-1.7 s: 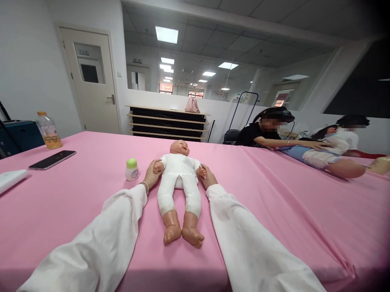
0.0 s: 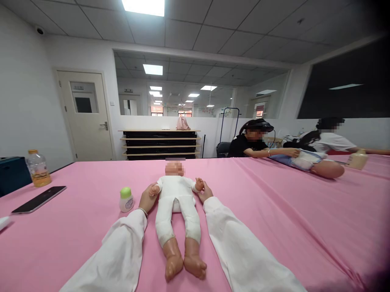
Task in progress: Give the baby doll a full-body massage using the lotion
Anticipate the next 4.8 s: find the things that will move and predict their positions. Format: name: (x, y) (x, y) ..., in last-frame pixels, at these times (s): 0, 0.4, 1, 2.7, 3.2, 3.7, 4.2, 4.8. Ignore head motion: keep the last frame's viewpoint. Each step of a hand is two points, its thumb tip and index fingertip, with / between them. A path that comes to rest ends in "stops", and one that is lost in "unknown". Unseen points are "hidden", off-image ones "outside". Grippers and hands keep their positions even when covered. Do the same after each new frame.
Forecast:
left hand: (159, 191)/(159, 184) (160, 192)/(159, 182) (162, 173)/(155, 168) (158, 194)/(157, 184) (157, 175)/(152, 173) (157, 176)/(151, 171) (155, 193)/(157, 187) (158, 175)/(154, 169)
right hand: (196, 190)/(197, 182) (202, 182)/(202, 179) (194, 172)/(198, 168) (196, 193)/(196, 182) (193, 172)/(196, 168) (191, 176)/(196, 168) (199, 196)/(193, 186) (197, 175)/(204, 168)

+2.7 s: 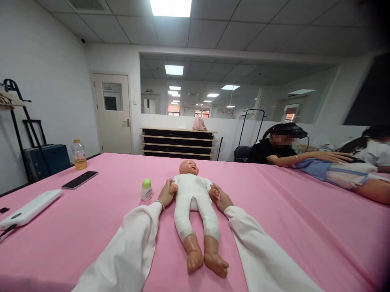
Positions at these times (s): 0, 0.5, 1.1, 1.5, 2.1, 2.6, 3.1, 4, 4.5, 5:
left hand: (173, 189)/(173, 180) (173, 172)/(168, 169) (173, 173)/(168, 168) (171, 188)/(173, 183) (174, 172)/(170, 166) (174, 171)/(171, 166) (173, 181)/(170, 174) (173, 173)/(169, 168) (173, 173)/(171, 171) (170, 185)/(169, 177)
right hand: (211, 194)/(211, 183) (209, 173)/(211, 169) (206, 177)/(212, 169) (214, 197)/(208, 187) (213, 176)/(220, 170) (206, 175)/(208, 171) (211, 183)/(219, 174) (212, 174)/(216, 170) (206, 174)/(208, 169) (210, 190)/(210, 181)

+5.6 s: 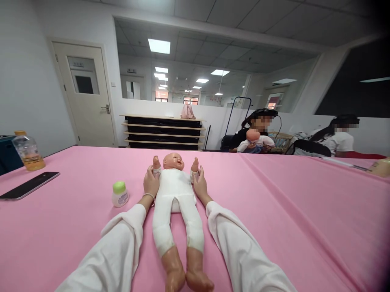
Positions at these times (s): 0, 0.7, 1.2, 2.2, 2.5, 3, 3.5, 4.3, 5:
baby doll with white cloth body: (175, 188) (175, 189) (174, 190) (175, 188) (175, 186) (174, 192) (174, 189) (175, 189) (173, 196)
left hand: (156, 173)/(153, 165) (158, 172)/(153, 162) (152, 189)/(156, 185) (159, 169)/(157, 166) (157, 178)/(155, 171) (154, 183)/(152, 173) (157, 169)/(155, 163) (146, 179)/(128, 177) (159, 177)/(157, 165)
right hand: (193, 174)/(200, 165) (190, 173)/(199, 164) (196, 193)/(191, 188) (193, 171)/(198, 162) (192, 180)/(199, 169) (191, 187)/(198, 173) (190, 169)/(189, 165) (211, 181)/(214, 176) (186, 183)/(182, 173)

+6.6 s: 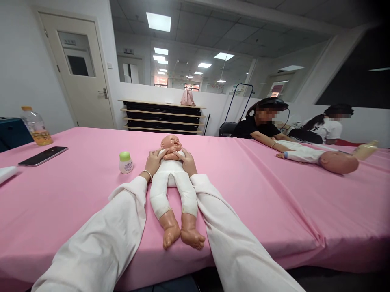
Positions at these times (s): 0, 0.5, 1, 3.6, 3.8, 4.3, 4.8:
left hand: (161, 157)/(167, 149) (151, 155)/(136, 147) (152, 154)/(139, 144) (139, 146)/(131, 143) (156, 139)/(152, 132) (160, 143)/(159, 136) (135, 148)/(132, 147)
right hand: (179, 157)/(174, 153) (197, 157)/(203, 149) (194, 156)/(201, 147) (214, 184)/(213, 179) (188, 158)/(183, 155) (191, 168)/(188, 164) (214, 229)/(213, 223)

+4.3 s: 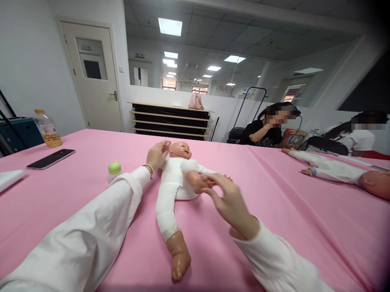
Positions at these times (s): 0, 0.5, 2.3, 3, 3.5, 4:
baby doll with white cloth body: (177, 176) (180, 178) (185, 174) (180, 177) (180, 182) (181, 184)
left hand: (167, 151)/(167, 143) (141, 154)/(138, 153) (188, 162)/(190, 161) (141, 166)/(129, 161) (179, 259)/(172, 235) (158, 266)/(159, 250)
right hand: (204, 188)/(200, 183) (230, 266)/(228, 257) (187, 194)/(178, 195) (228, 268)/(224, 252) (225, 286)/(214, 266) (226, 207)/(221, 205)

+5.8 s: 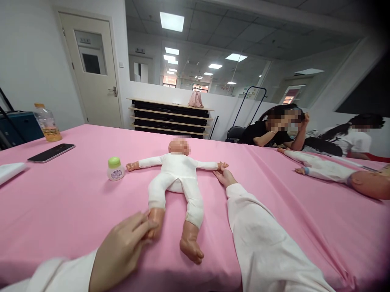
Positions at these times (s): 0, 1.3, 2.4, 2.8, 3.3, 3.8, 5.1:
left hand: (148, 234)/(159, 227) (138, 216)/(146, 210) (139, 259)/(155, 242) (168, 173)/(168, 162) (167, 180)/(168, 171) (166, 181)/(167, 172) (219, 162)/(219, 160)
right hand: (221, 162)/(219, 159) (216, 153)/(216, 152) unknown

